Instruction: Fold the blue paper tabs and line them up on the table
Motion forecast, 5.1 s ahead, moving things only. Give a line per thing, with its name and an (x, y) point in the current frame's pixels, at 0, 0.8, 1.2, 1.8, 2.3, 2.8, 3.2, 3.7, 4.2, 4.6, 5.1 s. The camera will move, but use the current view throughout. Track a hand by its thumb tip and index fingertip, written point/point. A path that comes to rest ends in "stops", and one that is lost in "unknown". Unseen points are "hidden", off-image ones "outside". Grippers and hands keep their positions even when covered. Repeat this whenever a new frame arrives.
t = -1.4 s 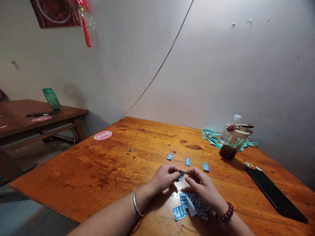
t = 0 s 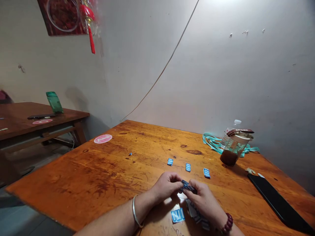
blue paper tab: (184, 186) (182, 186) (183, 186) (177, 174) (179, 178) (184, 182) (184, 183) (183, 182) (182, 180) (183, 183) (183, 183)
blue paper tab: (178, 216) (178, 216) (178, 216) (178, 216) (178, 208) (190, 176) (185, 179) (184, 180) (183, 179) hidden hidden
left hand: (184, 186)/(183, 187) (185, 184)/(181, 184) (186, 184)/(185, 187) (179, 172)/(178, 175) (181, 176)/(179, 179) (184, 180)/(183, 182) (185, 180)/(184, 182) (185, 179)/(183, 175) (183, 177)/(183, 181) (182, 175)/(187, 181) (183, 176)/(184, 181)
right hand: (184, 187)/(191, 196) (185, 185)/(187, 193) (185, 183)/(189, 191) (188, 189)/(189, 194) (185, 206)/(184, 208) (189, 177)/(190, 181) (184, 182)/(186, 187) (182, 184)/(187, 189) (184, 180)/(182, 182) (187, 179)/(187, 183) (187, 179)/(186, 184)

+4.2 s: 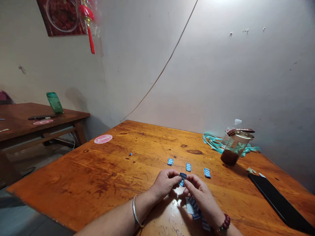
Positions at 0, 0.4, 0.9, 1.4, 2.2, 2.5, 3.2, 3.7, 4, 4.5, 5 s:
blue paper tab: (183, 180) (184, 183) (183, 182) (184, 184) (185, 182) (185, 181) (186, 181) (185, 180) (186, 180) (195, 176) (183, 186)
left hand: (184, 177)/(183, 181) (182, 175)/(188, 181) (183, 176)/(185, 181) (186, 185)/(187, 191) (183, 181)/(183, 184) (185, 180)/(185, 185) (185, 180)/(185, 185) (186, 181)/(183, 185) (186, 183)/(184, 186) (182, 178)/(184, 181) (173, 163)/(173, 166)
right hand: (185, 180)/(183, 182) (188, 179)/(187, 183) (187, 179)/(186, 184) (186, 181)/(183, 176) (186, 183)/(183, 181) (187, 179)/(188, 185) (189, 178)/(190, 183) (187, 179)/(187, 183) (189, 178)/(189, 183) (198, 173)/(199, 177) (184, 182)/(184, 184)

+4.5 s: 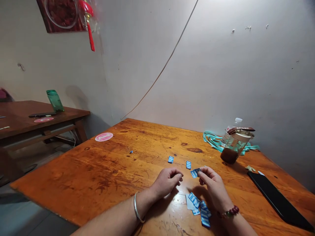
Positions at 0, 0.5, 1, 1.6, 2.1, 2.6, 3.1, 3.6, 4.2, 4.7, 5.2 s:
blue paper tab: (195, 173) (183, 183) (187, 181) (189, 179) stops
blue paper tab: (193, 199) (193, 199) (193, 199) (193, 199) (189, 203) (188, 197) (184, 183) (181, 177) (180, 176) (183, 184) (184, 183)
blue paper tab with white back: (190, 203) (190, 203) (190, 203) (190, 203) (190, 203) (190, 203) (190, 203) (190, 203) (188, 201) (187, 182) (188, 183)
left hand: (182, 175)/(184, 178) (173, 161)/(173, 163) (173, 161)/(174, 164) (175, 164)/(175, 167) (178, 167)/(178, 170) (183, 177)/(182, 181) (184, 178)/(182, 182) (182, 175)/(181, 178) (182, 174)/(180, 176) (185, 181)/(185, 182) (184, 180)/(185, 181)
right hand: (198, 171)/(199, 174) (184, 179)/(184, 181) (192, 179)/(188, 180) (192, 177)/(189, 173) (195, 204)/(191, 200) (192, 197)/(191, 197) (188, 181)/(189, 187) (189, 200)/(187, 194) (189, 202)/(188, 204) (187, 179)/(189, 188) (188, 178)/(189, 186)

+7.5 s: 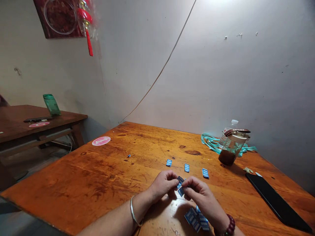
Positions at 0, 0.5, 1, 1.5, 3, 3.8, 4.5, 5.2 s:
blue paper tab: hidden hidden hidden (193, 212) (190, 209) (189, 193) (189, 183) (183, 187)
left hand: (182, 181)/(179, 182) (184, 187)/(185, 191) (184, 186)/(185, 190) (183, 188)/(184, 189) (183, 186)/(182, 190) (183, 186)/(182, 189) (183, 180)/(181, 183) (184, 186)/(182, 189)
right hand: (184, 187)/(183, 188) (184, 185)/(183, 189) (183, 184)/(184, 189) (184, 183)/(184, 189) (196, 211)/(189, 209) (189, 188)/(190, 191) (191, 178)/(187, 177) (184, 183)/(183, 187)

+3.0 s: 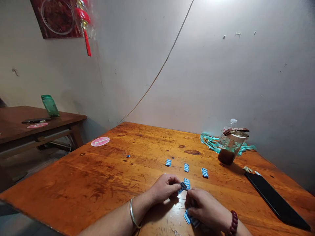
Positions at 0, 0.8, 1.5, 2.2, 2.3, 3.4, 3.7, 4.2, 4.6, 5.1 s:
blue paper tab: (190, 208) (188, 192) (188, 183) (182, 187) (182, 187) hidden hidden hidden hidden hidden
left hand: (182, 186)/(182, 190) (182, 186)/(181, 189) (182, 180)/(180, 183) (183, 186)/(182, 188) stops
right hand: (195, 211)/(188, 208) (188, 187)/(189, 191) (190, 177)/(186, 176) (183, 183)/(182, 187) (183, 182)/(183, 187) (183, 183)/(185, 187) (183, 183)/(184, 188) stops

